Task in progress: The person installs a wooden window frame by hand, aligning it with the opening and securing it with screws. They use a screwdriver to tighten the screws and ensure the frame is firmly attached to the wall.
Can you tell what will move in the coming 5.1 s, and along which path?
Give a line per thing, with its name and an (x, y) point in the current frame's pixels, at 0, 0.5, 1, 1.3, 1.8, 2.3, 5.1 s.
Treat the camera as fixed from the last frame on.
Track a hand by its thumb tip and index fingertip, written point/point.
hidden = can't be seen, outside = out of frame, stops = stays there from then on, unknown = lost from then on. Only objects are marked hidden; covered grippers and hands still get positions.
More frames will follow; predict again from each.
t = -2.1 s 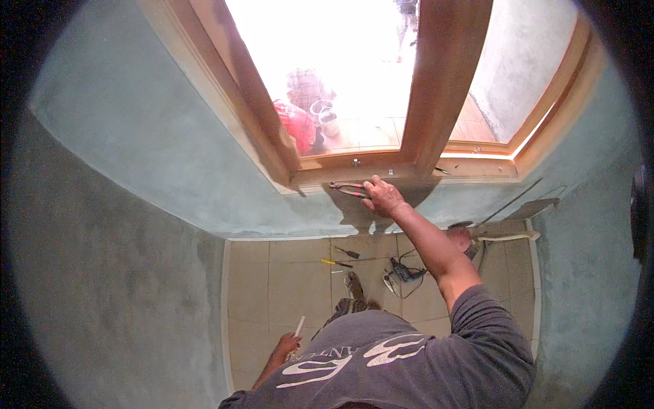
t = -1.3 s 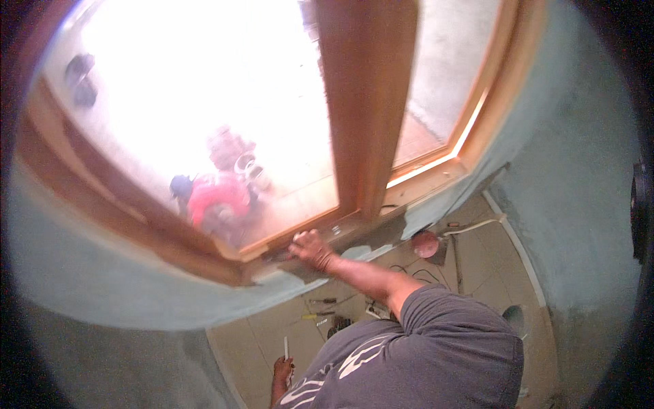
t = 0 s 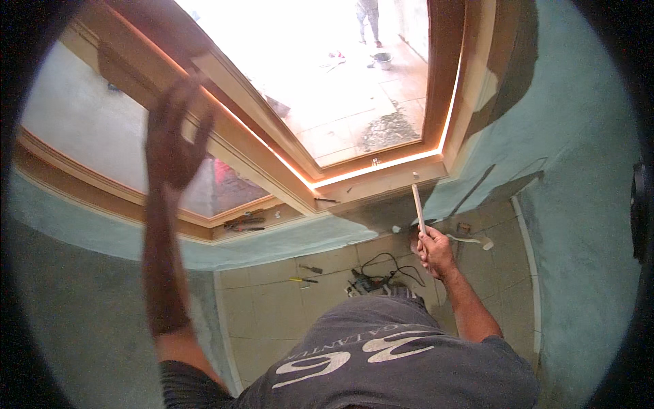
thin wooden stick: (421, 222) (371, 229) (330, 178) (236, 105) (226, 119) (225, 120) (220, 107)
wooden window sash with glass: (337, 77) (337, 77) (303, 46) (288, 34) (292, 39) (299, 41) (337, 86)
right hand: (420, 234)/(415, 229) (372, 231)/(366, 226) (332, 185)/(327, 186) (238, 122)/(235, 125) (218, 123)/(219, 129) (219, 123)/(221, 129) (409, 255)/(411, 254)

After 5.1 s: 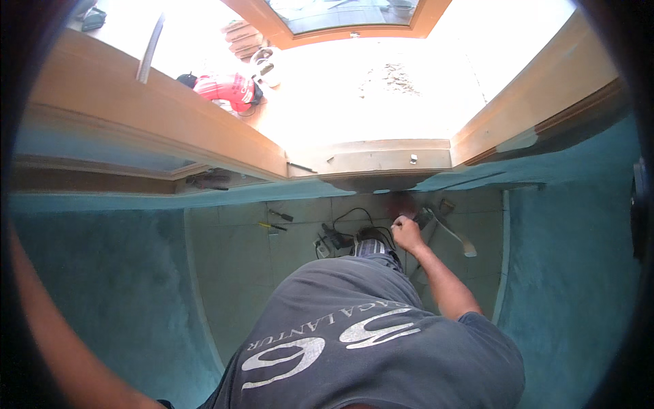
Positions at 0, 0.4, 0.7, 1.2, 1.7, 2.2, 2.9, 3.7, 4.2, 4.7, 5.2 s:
small metal latch catch: (413, 158) (413, 158) (413, 158) (409, 159) (391, 156) (377, 150) (371, 146) stops
right hand: (393, 227)/(395, 225) (399, 225)/(399, 224) (412, 171)/(417, 166) (408, 162)/(417, 159) (390, 162)/(390, 158) (384, 163)/(382, 158) stops

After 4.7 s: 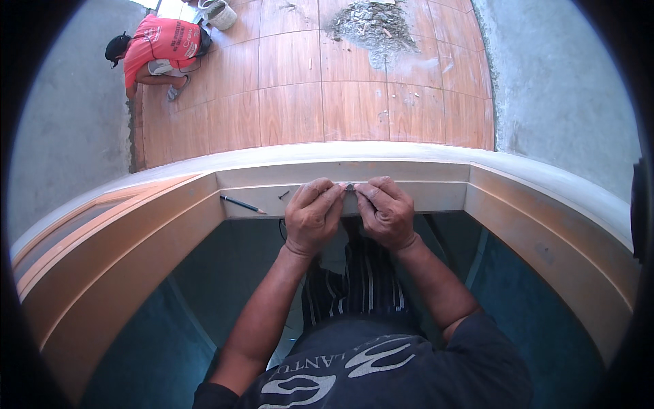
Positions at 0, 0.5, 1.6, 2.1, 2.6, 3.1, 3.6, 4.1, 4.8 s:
small metal latch catch: (350, 186) (350, 185) (349, 183) (348, 183) (351, 183) (352, 178) (350, 175) (362, 164) (365, 163)
left hand: (339, 194)/(341, 186) (339, 191)/(341, 184) (340, 185)/(338, 177) (340, 181)/(336, 178) (346, 181)/(341, 178) (347, 175)/(341, 169) (343, 170)/(343, 165) (361, 160)/(358, 156) (364, 160)/(357, 154)
right hand: (363, 193)/(361, 186) (361, 193)/(359, 184) (361, 189)/(358, 180) (361, 189)/(358, 180) (362, 189)/(358, 180) (361, 186)/(356, 177) (358, 182)/(356, 176) (363, 191)/(364, 183) (288, 211)/(289, 206)

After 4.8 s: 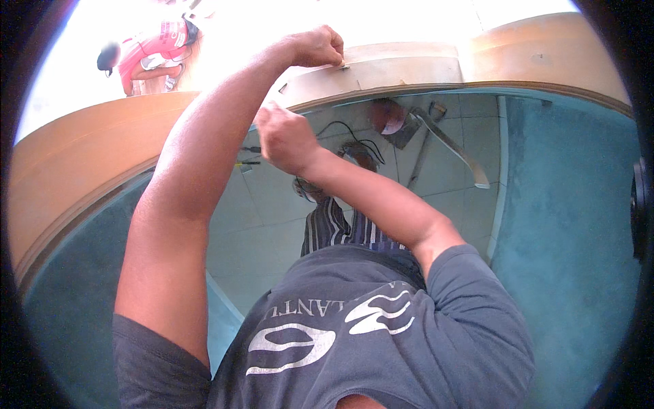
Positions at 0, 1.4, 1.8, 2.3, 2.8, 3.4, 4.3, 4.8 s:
dark green pencil: hidden (408, 69) (354, 73) (350, 78) (347, 80) (377, 96) (344, 81) (346, 71)
left hand: (342, 64)/(336, 63) (337, 70)/(334, 67) (336, 70)/(333, 68) stops
right hand: (265, 128)/(266, 123) (390, 64)/(384, 65) (349, 74)/(349, 69) (348, 73)/(346, 69) (347, 79)/(340, 67) (392, 80)/(383, 81) (343, 81)/(343, 71) (352, 75)/(353, 70)

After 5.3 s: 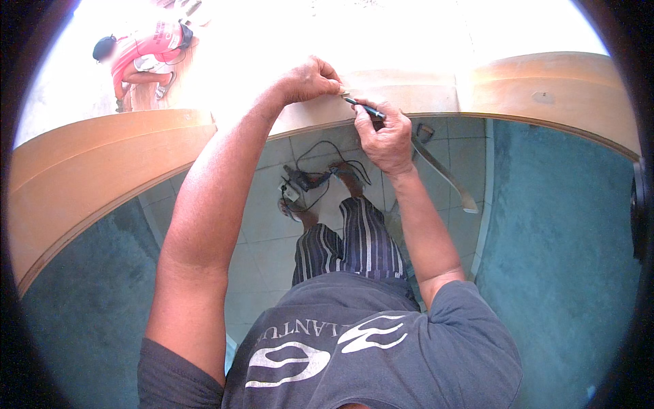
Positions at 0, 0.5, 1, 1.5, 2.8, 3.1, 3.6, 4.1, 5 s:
small metal latch catch: (344, 93) (345, 93) (345, 93) (346, 91) (349, 92) (348, 92) (348, 92) (342, 94) (318, 99)
dark green pencil: (366, 108) (360, 114) (367, 111) (371, 107) (340, 104) (338, 102) (340, 108) (364, 97) (327, 102)
left hand: (341, 91)/(338, 88) (340, 91)/(340, 87) (339, 91)/(338, 87) (343, 89)/(339, 87) (344, 92)/(343, 87) (347, 91)/(342, 87) (344, 91)/(342, 86) (340, 92)/(336, 90) (311, 97)/(310, 95)
right hand: (361, 110)/(358, 101) (352, 112)/(349, 102) (359, 108)/(359, 100) (363, 104)/(363, 99) (340, 121)/(340, 106) (336, 121)/(339, 105) (337, 117)/(340, 104) (359, 98)/(357, 90) (319, 104)/(316, 93)

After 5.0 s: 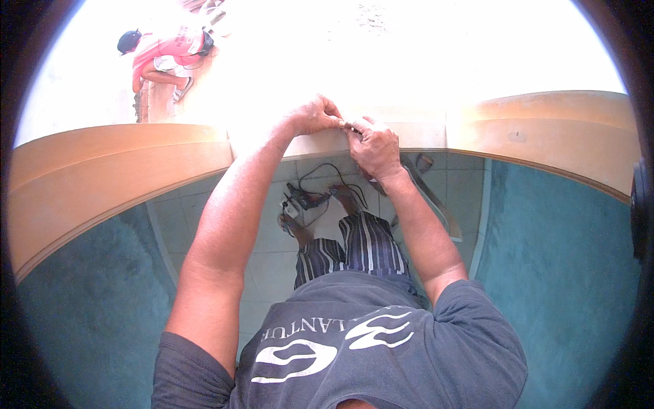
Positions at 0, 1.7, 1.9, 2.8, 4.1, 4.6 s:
dark green pencil: (356, 131) (343, 130) (349, 122) (345, 116) (324, 107) (330, 114)
left hand: (341, 124)/(339, 123) (333, 167)/(332, 131) (333, 170)/(331, 131) (333, 171)/(332, 133) (339, 166)/(336, 135) (338, 167)/(335, 132)
right hand: (350, 131)/(348, 122) (342, 132)/(340, 127) (350, 122)/(348, 119) (341, 110)/(345, 116) (316, 110)/(329, 111) (324, 111)/(332, 113)

